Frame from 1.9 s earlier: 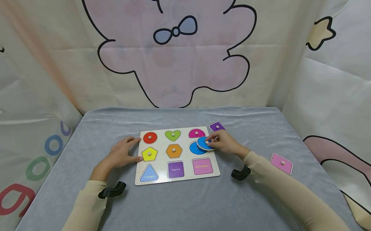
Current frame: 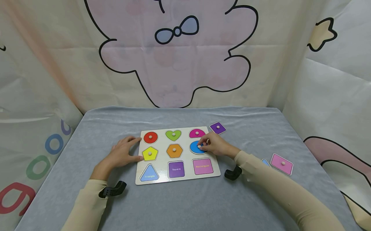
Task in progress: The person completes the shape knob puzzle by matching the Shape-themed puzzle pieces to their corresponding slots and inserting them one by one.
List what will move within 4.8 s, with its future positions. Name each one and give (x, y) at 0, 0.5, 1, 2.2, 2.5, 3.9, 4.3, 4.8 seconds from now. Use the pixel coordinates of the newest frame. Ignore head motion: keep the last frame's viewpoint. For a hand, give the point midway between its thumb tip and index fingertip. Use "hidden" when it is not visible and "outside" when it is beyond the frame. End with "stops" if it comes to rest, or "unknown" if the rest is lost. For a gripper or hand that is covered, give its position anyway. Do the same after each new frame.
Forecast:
right hand: (201, 148) (201, 149) (200, 148) (220, 146) (230, 149) (265, 164) (269, 169) (268, 167)

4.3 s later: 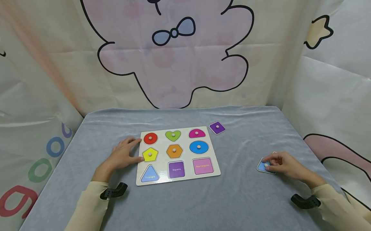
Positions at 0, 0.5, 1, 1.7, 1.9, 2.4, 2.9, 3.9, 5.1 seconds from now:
light blue triangle puzzle piece: (265, 166) (264, 165) (246, 157) (234, 153) (230, 151) (220, 148) (213, 146) (199, 147) (175, 152)
right hand: (268, 167) (268, 166) (250, 158) (236, 154) (232, 153) (222, 150) (215, 148) (201, 148) (177, 153)

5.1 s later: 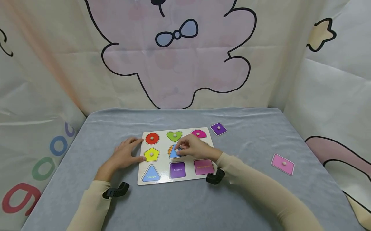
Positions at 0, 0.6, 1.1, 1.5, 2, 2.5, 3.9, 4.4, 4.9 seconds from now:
light blue triangle puzzle piece: (176, 152) (164, 159) (158, 163) (153, 170) (151, 172) stops
right hand: (178, 154) (164, 161) (158, 165) (153, 173) (151, 174) (150, 176) (159, 167) (173, 161) (189, 149)

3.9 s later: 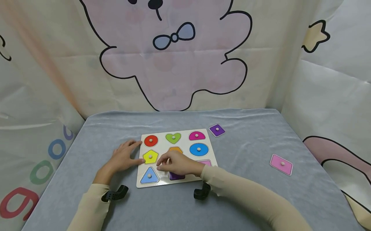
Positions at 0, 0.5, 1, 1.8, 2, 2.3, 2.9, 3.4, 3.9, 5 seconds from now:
right hand: (158, 169) (172, 162) (187, 150) (204, 136) (207, 135) (210, 132) (216, 127) stops

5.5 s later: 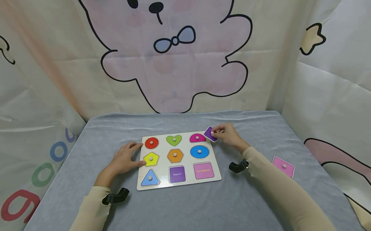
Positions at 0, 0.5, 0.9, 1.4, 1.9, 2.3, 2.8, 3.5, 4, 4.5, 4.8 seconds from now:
purple square puzzle piece: (212, 134) (206, 138) (202, 142) (198, 145) (194, 152) (189, 158) (182, 164) (177, 172) stops
right hand: (215, 134) (209, 138) (205, 142) (200, 147) (196, 153) (190, 159) (183, 166) (178, 173) stops

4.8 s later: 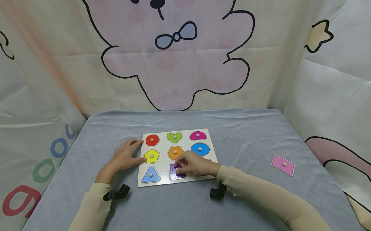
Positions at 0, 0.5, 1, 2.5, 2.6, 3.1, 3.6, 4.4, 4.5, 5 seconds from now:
right hand: (177, 172) (181, 167) (190, 167) (237, 156) (241, 156) (263, 157) (274, 158) (285, 164) (286, 165) (289, 166)

